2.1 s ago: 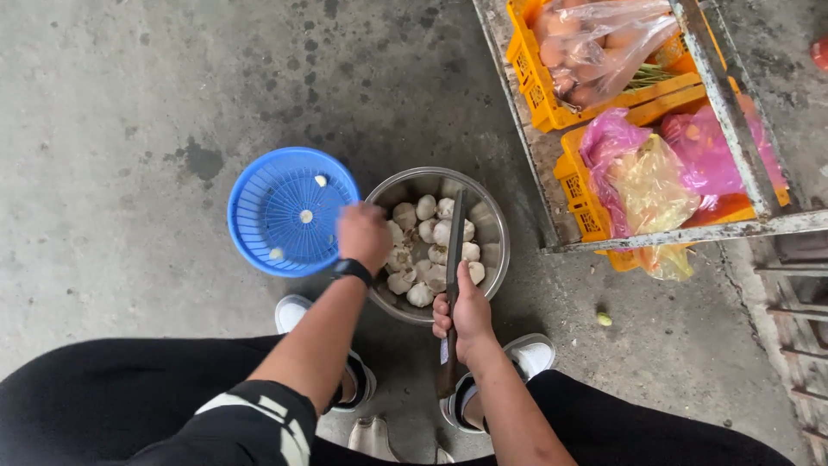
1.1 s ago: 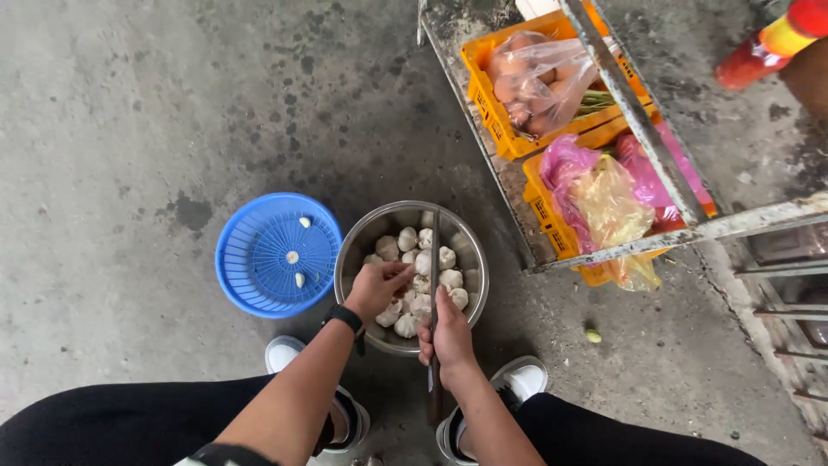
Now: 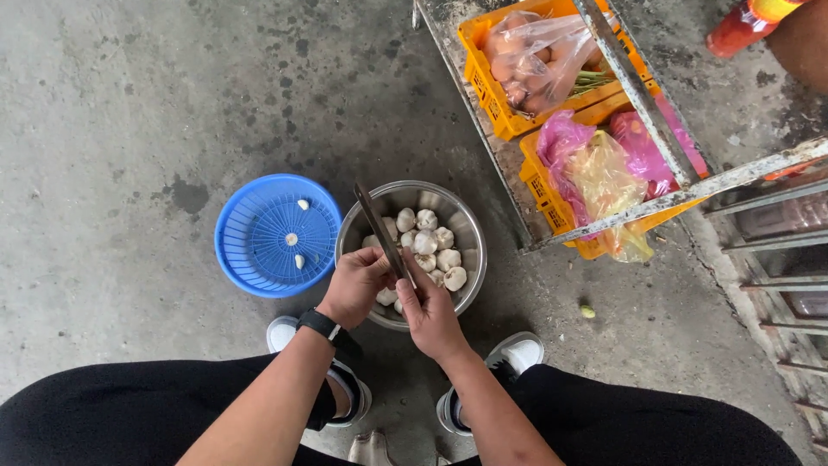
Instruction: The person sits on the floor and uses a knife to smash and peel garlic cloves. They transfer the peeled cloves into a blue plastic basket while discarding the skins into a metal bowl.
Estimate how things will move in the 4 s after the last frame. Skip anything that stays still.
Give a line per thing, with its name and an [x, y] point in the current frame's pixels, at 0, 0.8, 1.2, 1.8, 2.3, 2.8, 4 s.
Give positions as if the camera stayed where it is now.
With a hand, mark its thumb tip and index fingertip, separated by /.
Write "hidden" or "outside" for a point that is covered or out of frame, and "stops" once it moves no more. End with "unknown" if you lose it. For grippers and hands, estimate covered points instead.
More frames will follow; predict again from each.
large knife with wooden handle: [397, 265] [421, 264] [420, 269] [424, 272] [416, 273] [411, 271] [421, 265]
small garlic clove: [387, 256] [407, 246] [407, 250] [391, 244] [393, 248] [397, 252] [406, 252]
left hand: [400, 248]/[401, 262] [407, 249]/[408, 238] [404, 249]/[417, 245] [385, 243]/[397, 240] [390, 247]/[393, 246] [393, 251]/[399, 253] [403, 255]/[407, 254]
right hand: [402, 283]/[405, 249] [436, 252]/[417, 293] [441, 241]/[420, 297] [436, 252]/[420, 291] [424, 256]/[409, 285] [417, 255]/[406, 291] [430, 259]/[411, 277]

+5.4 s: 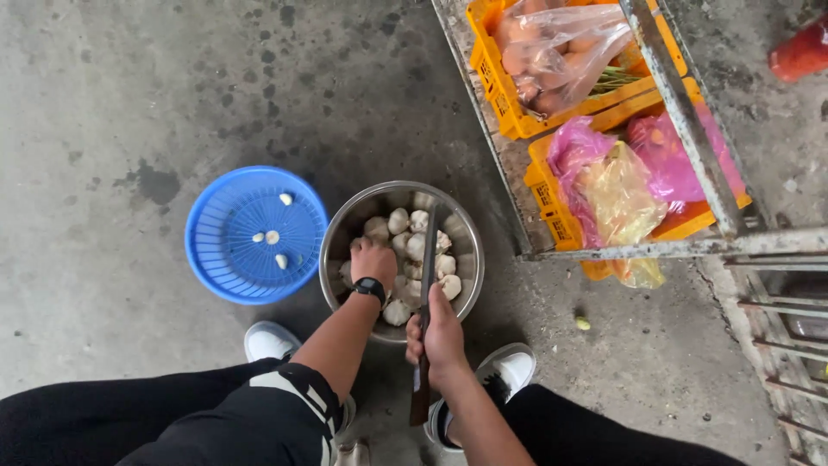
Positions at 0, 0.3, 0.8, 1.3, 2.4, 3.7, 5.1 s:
large knife with wooden handle: [427, 304] [431, 300] [430, 305] [434, 289] [431, 268] [448, 290] [378, 304]
garlic clove: hidden hidden [390, 258] [400, 290] [401, 284] [376, 274] [358, 274]
left hand: [386, 257]/[385, 263] [390, 260]/[391, 257] [398, 259]/[396, 264] [413, 303]/[402, 294] [401, 277]/[401, 282] [378, 278]/[376, 264] [374, 272]/[370, 275]
right hand: [437, 284]/[419, 292] [439, 282]/[419, 287] [441, 282]/[415, 303] [410, 291]/[419, 280] [408, 284]/[423, 258] [430, 276]/[438, 287] [383, 326]/[384, 285]

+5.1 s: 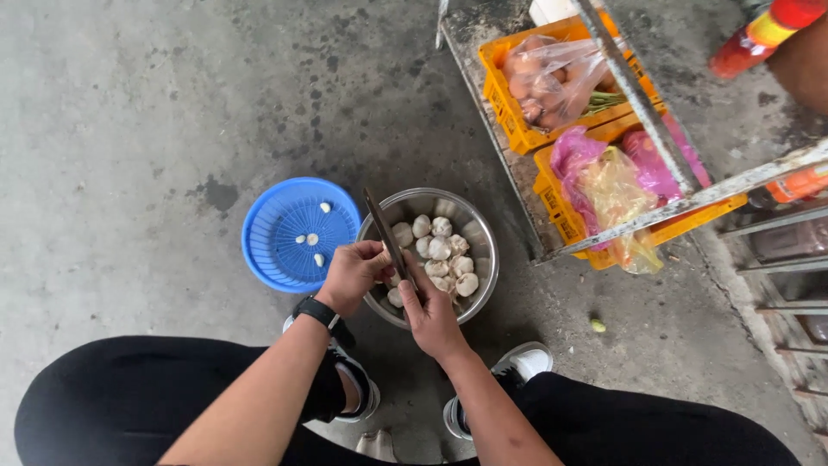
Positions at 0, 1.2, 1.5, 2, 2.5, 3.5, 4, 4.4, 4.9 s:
large knife with wooden handle: [402, 267] [426, 275] [426, 269] [433, 268] [422, 273] [428, 269] [422, 269] [435, 267] [424, 269]
garlic clove: [386, 251] [407, 261] [411, 256] [397, 250] [396, 247] [406, 255] [409, 253] [406, 256] [406, 250]
left hand: [399, 249]/[396, 254] [409, 262]/[412, 268] [408, 257]/[412, 253] [399, 249]/[408, 250] [398, 248]/[403, 247] [401, 252]/[411, 252] [410, 251]/[414, 256] [406, 257]/[410, 247] [409, 259]/[406, 243]
right hand: [406, 283]/[407, 253] [436, 261]/[415, 302] [442, 246]/[424, 294] [443, 251]/[426, 279] [425, 262]/[415, 263] [442, 250]/[421, 292] [428, 262]/[411, 276] [440, 256]/[426, 274] [430, 260]/[413, 270]

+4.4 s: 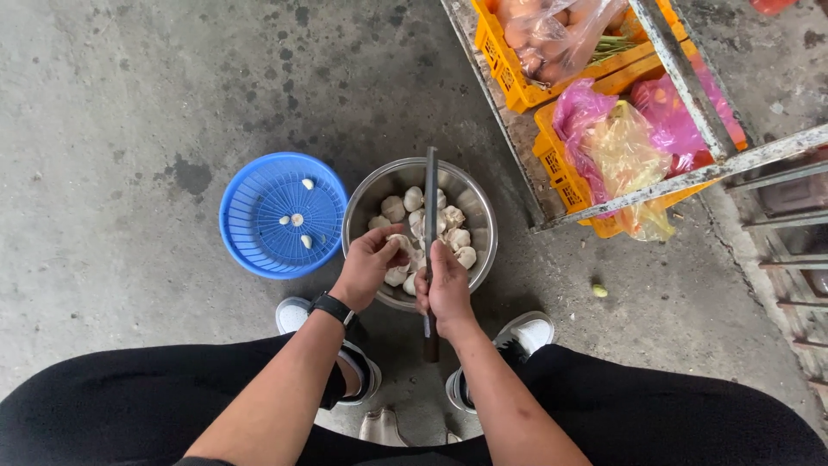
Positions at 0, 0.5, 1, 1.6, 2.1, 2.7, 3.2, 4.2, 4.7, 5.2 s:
left hand: [398, 240]/[403, 228] [403, 242]/[397, 224] [404, 250]/[403, 236] [399, 237]/[401, 225] [406, 240]/[404, 232] [398, 235]/[403, 229] [390, 224]/[404, 228] [388, 232]/[405, 227] [392, 233]/[396, 226] [397, 231]/[400, 229]
right hand: [436, 240]/[422, 259] [425, 244]/[407, 255] [421, 251]/[405, 256] [428, 239]/[414, 262] [424, 245]/[411, 266] [433, 237]/[419, 264] [432, 239]/[418, 261] [440, 235]/[423, 264] [428, 247]/[434, 241] [416, 249]/[414, 235]

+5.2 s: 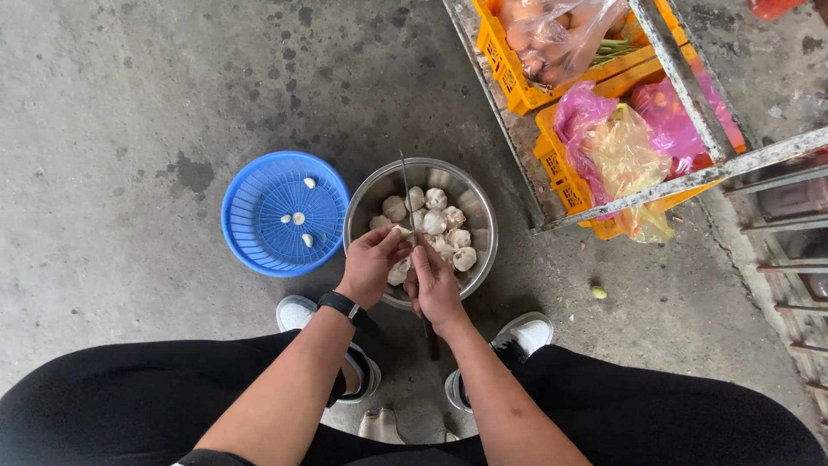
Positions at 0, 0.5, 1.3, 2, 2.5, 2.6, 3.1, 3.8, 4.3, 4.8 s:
large knife with wooden handle: [417, 252] [416, 248] [470, 242] [494, 245] [489, 246] [489, 246] [489, 245] [484, 252] stops
garlic clove: [402, 230] [404, 234] [284, 236] stops
whole white garlic bulb: hidden hidden hidden [422, 223] [465, 201] [465, 201] [465, 201] hidden hidden hidden
left hand: [399, 230]/[402, 229] [412, 231]/[412, 232] [394, 252]/[389, 250] [433, 237]/[416, 221] [423, 261]/[416, 249] [431, 270]/[414, 252] [424, 209]/[401, 207] [427, 276]/[426, 268] [423, 249]/[412, 244] [411, 251]/[409, 250]
right hand: [418, 248]/[415, 234] [413, 251]/[419, 233] [479, 227]/[455, 244] [500, 236]/[484, 239] [498, 237]/[482, 242] [497, 238]/[481, 242] [497, 235]/[482, 239] [489, 240]/[478, 244] [487, 240]/[475, 245] [485, 240]/[469, 248]

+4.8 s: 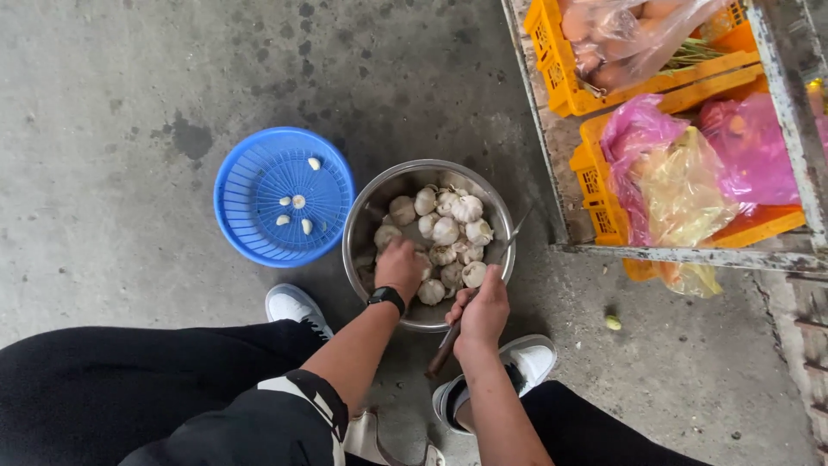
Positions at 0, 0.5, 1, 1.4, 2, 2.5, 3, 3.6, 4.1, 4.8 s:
large knife with wooden handle: [489, 278] [487, 272] [449, 269] [400, 299] [421, 311] [437, 301] [439, 299] [410, 295] [414, 296] [444, 293]
garlic clove: hidden hidden [418, 233] [389, 256] [411, 257] [410, 254] [399, 250] [398, 264] [407, 257] [388, 236]
left hand: [414, 256]/[413, 253] [413, 245]/[416, 243] [415, 229]/[418, 225] [390, 256]/[393, 254] [411, 258]/[409, 256] [408, 257]/[414, 239] [399, 251]/[403, 229] [410, 261]/[408, 248] [412, 260]/[412, 245] [386, 235]/[386, 217]
right hand: [497, 268]/[477, 271] [494, 266]/[477, 269] [462, 260]/[430, 300] [402, 315]/[405, 271] [422, 309]/[404, 321] [456, 291]/[423, 341] [450, 284]/[420, 308] [407, 306]/[414, 266] [413, 303]/[415, 266] [457, 279]/[430, 315]

